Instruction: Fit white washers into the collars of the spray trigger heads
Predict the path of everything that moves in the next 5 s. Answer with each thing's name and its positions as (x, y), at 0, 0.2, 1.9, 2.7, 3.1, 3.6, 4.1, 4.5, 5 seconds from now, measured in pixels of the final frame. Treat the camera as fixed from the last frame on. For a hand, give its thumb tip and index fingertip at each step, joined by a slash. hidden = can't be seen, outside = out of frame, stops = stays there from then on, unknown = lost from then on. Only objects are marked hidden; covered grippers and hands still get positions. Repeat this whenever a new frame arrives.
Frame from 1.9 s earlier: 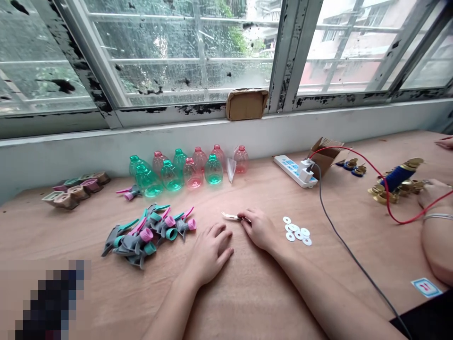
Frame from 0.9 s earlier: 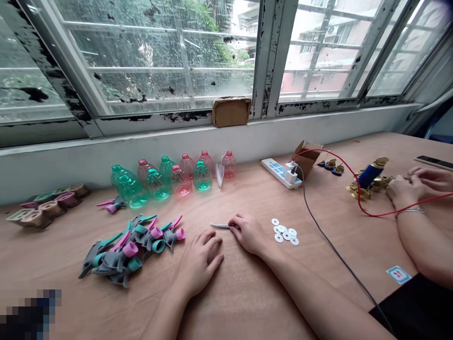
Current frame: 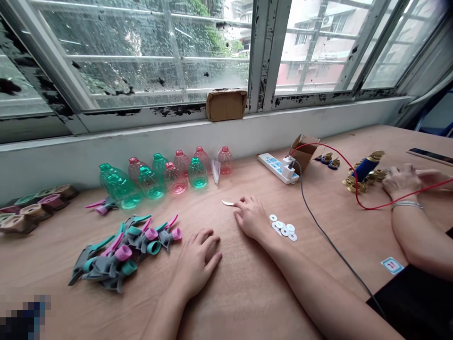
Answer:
metal tweezers: (233, 204) (259, 195) stops
pink and grey spray head: (168, 236) (168, 236) (198, 228) (199, 228) (198, 227) (198, 226) (206, 239) (213, 243) (215, 245)
white washer: hidden hidden hidden (260, 213) (260, 213) (260, 213) (258, 213) (218, 245) (218, 247)
left hand: (218, 253)/(221, 241) (218, 254)/(222, 242) (206, 243)/(217, 233) (207, 244)/(217, 235) (208, 243)/(217, 236) (208, 243)/(217, 236) (213, 245)/(213, 232) (218, 251)/(221, 237) (221, 253)/(222, 237)
right hand: (237, 212)/(233, 207) (230, 224)/(229, 213) (268, 212)/(266, 210) (270, 238)/(269, 235) (281, 205)/(284, 201) (273, 212)/(272, 210) (255, 214)/(258, 217) (219, 242)/(219, 249) (218, 242)/(221, 245)

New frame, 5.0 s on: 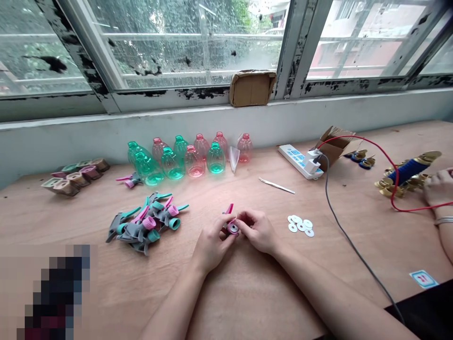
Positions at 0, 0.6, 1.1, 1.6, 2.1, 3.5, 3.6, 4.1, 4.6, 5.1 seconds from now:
pink and grey spray head: (229, 225) (227, 224) (228, 226) (228, 224) (227, 223) (242, 190) stops
pink and grey spray head: (166, 210) (166, 210) (166, 210) (166, 210) (166, 210) (167, 195) (194, 198) (225, 219) (230, 225) (230, 227)
white washer: hidden hidden hidden hidden hidden hidden hidden (279, 216) (239, 217) (237, 228)
left hand: (235, 233)/(237, 218) (233, 232)/(236, 220) (231, 232)/(235, 224) (231, 231)/(234, 223) (229, 231)/(234, 216) (184, 207)/(186, 196) (203, 215)/(211, 205) (229, 231)/(240, 223) (232, 234)/(239, 221) (235, 235)/(237, 222)
right hand: (234, 222)/(236, 226) (235, 228)/(229, 228) (234, 229)/(232, 231) (234, 227)/(230, 227) (234, 230)/(228, 220) (279, 208)/(284, 212) (287, 216)/(291, 216) (282, 219)/(279, 219) (241, 218)/(234, 220) (238, 231)/(241, 233)

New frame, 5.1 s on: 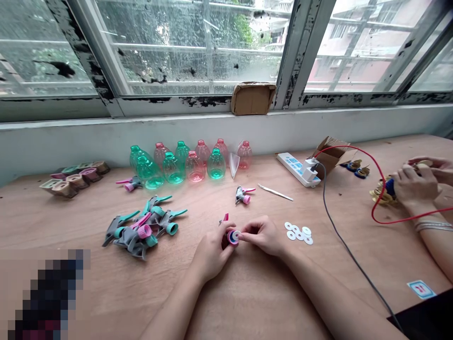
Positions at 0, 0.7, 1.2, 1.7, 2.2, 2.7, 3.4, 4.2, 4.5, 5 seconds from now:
left hand: (235, 242)/(236, 228) (235, 244)/(238, 224) (234, 244)/(238, 224) (234, 244)/(239, 225) (233, 245)/(239, 226) (233, 245)/(239, 225) (233, 245)/(238, 224) (232, 244)/(236, 224) (232, 243)/(237, 228) (234, 242)/(235, 243)
right hand: (238, 237)/(240, 240) (237, 240)/(232, 239) (237, 239)/(232, 238) (237, 239)/(231, 239) (235, 239)/(230, 240) (235, 239)/(230, 242) (233, 240)/(231, 246) (239, 238)/(232, 237) (235, 238)/(230, 239) (234, 237)/(234, 244)

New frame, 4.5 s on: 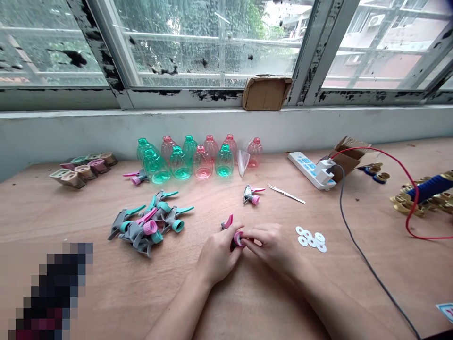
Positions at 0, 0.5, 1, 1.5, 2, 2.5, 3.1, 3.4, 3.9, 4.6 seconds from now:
pink and grey spray head: (235, 236) (236, 237) (237, 236) (238, 236) (259, 209) (264, 202) stops
teal and grey spray head: (174, 221) (174, 221) (174, 221) (174, 221) (174, 221) (174, 221) (192, 213) (226, 218) stops
white washer: hidden hidden hidden hidden hidden hidden (294, 234) (285, 235) (244, 231) (242, 234)
left hand: (239, 244)/(245, 229) (242, 243)/(243, 245) (244, 246)/(245, 241) (244, 246)/(247, 229) (240, 243)/(242, 224) (241, 244)/(246, 227) (214, 225)/(214, 216) (232, 235)/(236, 221) (228, 229)/(232, 222) (241, 235)/(243, 236)
right hand: (243, 240)/(238, 240) (243, 239)/(242, 246) (243, 238)/(242, 247) (249, 241)/(241, 237) (265, 217)/(265, 208) (264, 212)/(264, 200) (303, 242)/(293, 234) (292, 239)/(288, 237) (243, 236)/(237, 227) (243, 237)/(238, 235)

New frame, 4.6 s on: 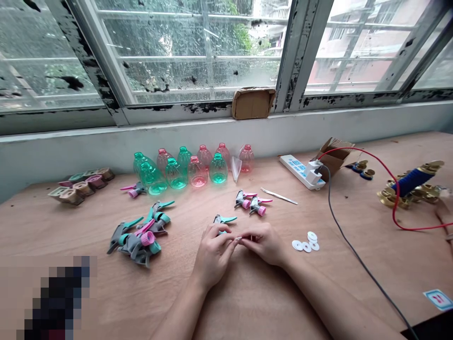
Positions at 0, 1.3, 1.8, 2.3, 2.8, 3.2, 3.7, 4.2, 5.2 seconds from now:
teal and grey spray head: (221, 224) (221, 225) (232, 239) stops
left hand: (236, 240)/(238, 241) (221, 240)/(231, 228) (235, 249)/(239, 241) stops
right hand: (239, 241)/(234, 240) (244, 233)/(244, 239) (242, 239)/(245, 245) (241, 243)/(237, 243) (239, 245)/(234, 246) stops

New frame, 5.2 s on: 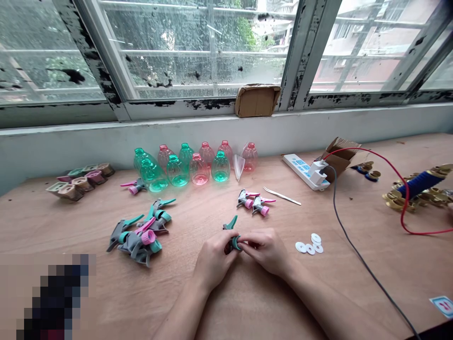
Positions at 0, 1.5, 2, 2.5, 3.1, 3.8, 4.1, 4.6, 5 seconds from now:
teal and grey spray head: (232, 239) (233, 205) stops
pink and grey spray head: (144, 239) (144, 239) (144, 239) (144, 239) (144, 239) (148, 227) (188, 218) (218, 233) (227, 237)
left hand: (236, 248)/(241, 239) (228, 244)/(232, 229) (224, 242)/(231, 229) (226, 242)/(231, 232) (222, 235)/(225, 226) (174, 220)/(173, 222) (214, 227)/(213, 222) (219, 238)/(231, 230) (229, 247)/(240, 241)
right hand: (240, 244)/(236, 245) (261, 220)/(266, 215) (303, 251)/(300, 250) (275, 241)/(272, 241) (250, 234)/(252, 236) (237, 238)/(238, 242) (236, 239)/(236, 240) (241, 233)/(238, 229) (244, 230)/(242, 231)

